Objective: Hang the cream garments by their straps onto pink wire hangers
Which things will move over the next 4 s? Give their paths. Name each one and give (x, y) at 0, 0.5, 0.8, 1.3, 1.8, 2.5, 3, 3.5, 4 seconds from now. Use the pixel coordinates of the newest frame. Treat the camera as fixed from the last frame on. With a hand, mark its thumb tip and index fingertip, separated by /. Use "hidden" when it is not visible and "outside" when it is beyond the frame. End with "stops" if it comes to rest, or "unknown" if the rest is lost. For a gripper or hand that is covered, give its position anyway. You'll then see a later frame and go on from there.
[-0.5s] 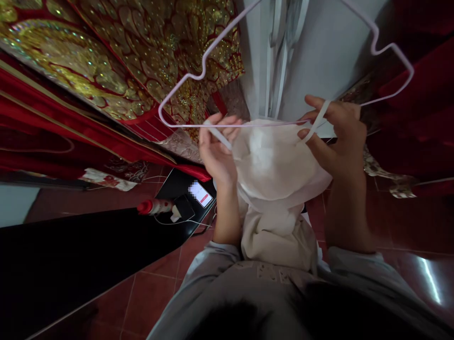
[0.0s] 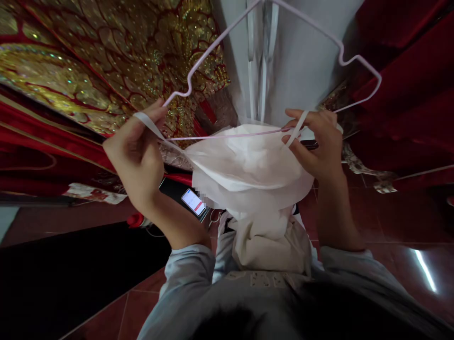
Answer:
pink wire hanger: (268, 76) (269, 74) (259, 74) (263, 74) (266, 77) (259, 76) (262, 76) stops
cream garment with straps: (259, 187) (262, 186) (264, 188) (271, 186) (263, 191) (265, 192) (259, 188) (263, 193) (265, 192)
left hand: (164, 127)/(170, 110) (185, 101)/(158, 80) (175, 117)/(185, 122) (187, 121)/(197, 131) (197, 127)/(205, 132) (213, 144)/(212, 144) (114, 144)/(112, 125) (195, 123)/(206, 139) (200, 124)/(209, 138)
right hand: (284, 137)/(282, 118) (277, 141)/(277, 124) (270, 147)/(272, 126) (350, 75)/(349, 57) (268, 144)/(263, 137) (263, 144)/(252, 137) (267, 142)/(258, 136) (315, 128)/(324, 101) unknown

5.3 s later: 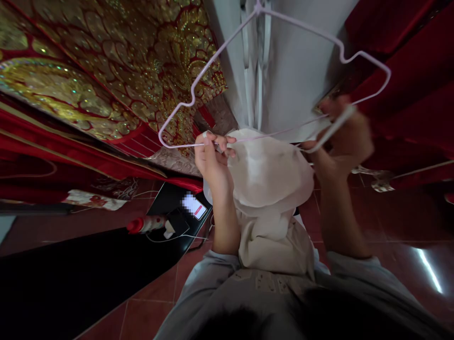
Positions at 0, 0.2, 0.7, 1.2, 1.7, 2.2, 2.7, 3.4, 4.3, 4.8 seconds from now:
pink wire hanger: (268, 79) (269, 81) (276, 77) (273, 80) (263, 79) (263, 80) (269, 81) (260, 83) (261, 81) (270, 80)
cream garment with straps: (270, 194) (271, 194) (260, 191) (261, 191) (270, 189) (268, 190) (264, 192) (256, 192) (263, 196) (267, 192)
left hand: (208, 130)/(214, 142) (205, 133)/(213, 138) (194, 130)/(176, 115) (174, 125)/(189, 128) (172, 126)/(192, 135) (177, 120)/(197, 137) (213, 138)/(217, 142) (108, 128)/(126, 109) (182, 124)/(195, 138) (200, 129)/(208, 145)
right hand: (305, 148)/(341, 105) (271, 153)/(279, 118) (276, 146)/(295, 108) (274, 148)/(292, 110) (383, 94)/(419, 71) (287, 119)/(288, 75) (257, 152)/(251, 138) (255, 152)/(247, 138) (322, 112)/(310, 97) (331, 97)/(364, 46)

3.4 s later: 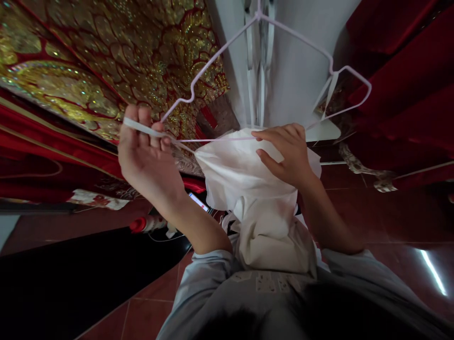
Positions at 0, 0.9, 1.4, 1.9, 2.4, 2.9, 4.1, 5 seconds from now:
pink wire hanger: (262, 83) (263, 81) (273, 80) (270, 74) (268, 80) (272, 79) (272, 80) (256, 82)
cream garment with straps: (258, 191) (265, 194) (269, 191) (273, 186) (271, 184) (266, 192) (257, 193) (271, 188)
left hand: (113, 127)/(131, 108) (185, 123)/(199, 137) (203, 128)/(211, 144) (202, 130)/(211, 141) (196, 125)/(204, 139) (202, 146)/(196, 138) (199, 120)/(175, 107) (179, 128)/(193, 137)
right hand: (257, 151)/(250, 137) (324, 111)/(312, 97) (333, 96)/(366, 45) unknown

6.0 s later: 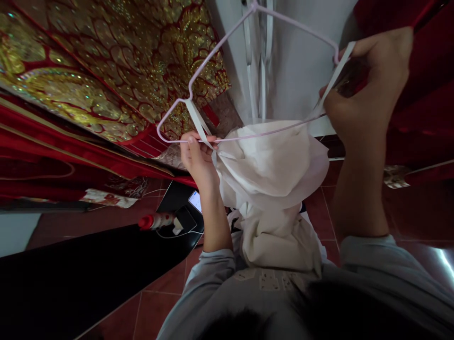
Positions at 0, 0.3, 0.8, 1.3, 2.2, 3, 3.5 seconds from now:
pink wire hanger: (259, 79) (258, 80) (269, 77) (260, 76) (260, 77) (266, 76) (264, 78)
cream garment with straps: (274, 189) (273, 191) (271, 189) (268, 190) stops
left hand: (186, 133)/(197, 140) (187, 132)/(200, 141) (197, 133)/(208, 143) (195, 144)/(205, 147) (193, 131)/(201, 137) (202, 139)/(210, 145) (209, 138)/(212, 140)

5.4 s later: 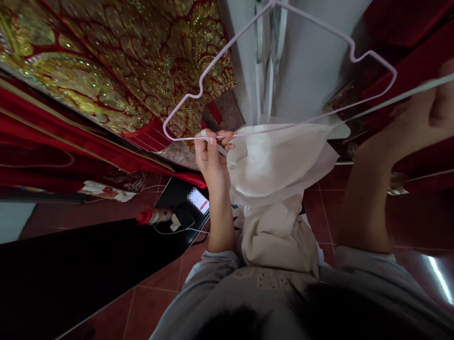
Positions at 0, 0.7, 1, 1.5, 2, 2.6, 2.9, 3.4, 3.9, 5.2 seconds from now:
pink wire hanger: (278, 76) (278, 78) (281, 76) (280, 79) (268, 80) stops
cream garment with straps: (275, 189) (269, 189) (267, 188) (263, 192) (258, 195) (264, 190) (265, 189) (266, 190) (265, 190) (278, 189)
left hand: (213, 133)/(214, 138) (191, 147)/(189, 137) (175, 132)/(166, 123) (192, 122)/(189, 133) (184, 132)/(197, 131) (178, 134)/(190, 150) (168, 127)/(177, 144) (178, 113)/(174, 107) unknown
right hand: (417, 84)/(438, 59) (283, 138)/(281, 111) (280, 137)/(280, 116) (279, 139)/(276, 138) (266, 141)/(270, 137) (271, 141)/(270, 136) (270, 143)/(269, 140) (269, 144)/(270, 139) (268, 145)/(267, 140) (350, 95)/(370, 73)

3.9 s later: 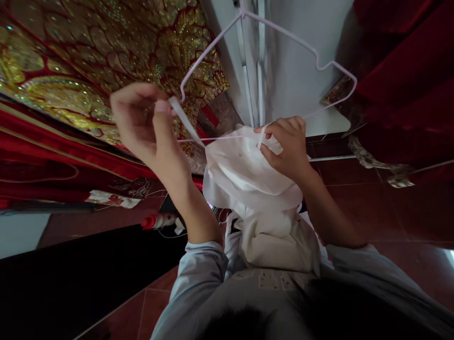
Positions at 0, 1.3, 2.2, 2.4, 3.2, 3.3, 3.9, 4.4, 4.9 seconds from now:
pink wire hanger: (253, 81) (253, 81) (256, 80) (256, 80) (252, 77) (249, 80) (254, 79) (264, 78) (244, 81)
cream garment with straps: (261, 191) (271, 190) (269, 189) (270, 189) (260, 193) (257, 197) (256, 193) (263, 190) (265, 188)
right hand: (261, 146)/(260, 141) (338, 91)/(357, 67) (254, 146)/(248, 135) (255, 146)/(247, 136) (257, 144)/(249, 136) (255, 144)/(248, 137) (259, 145)/(250, 138) (297, 126)/(299, 131) (379, 71)/(414, 27)

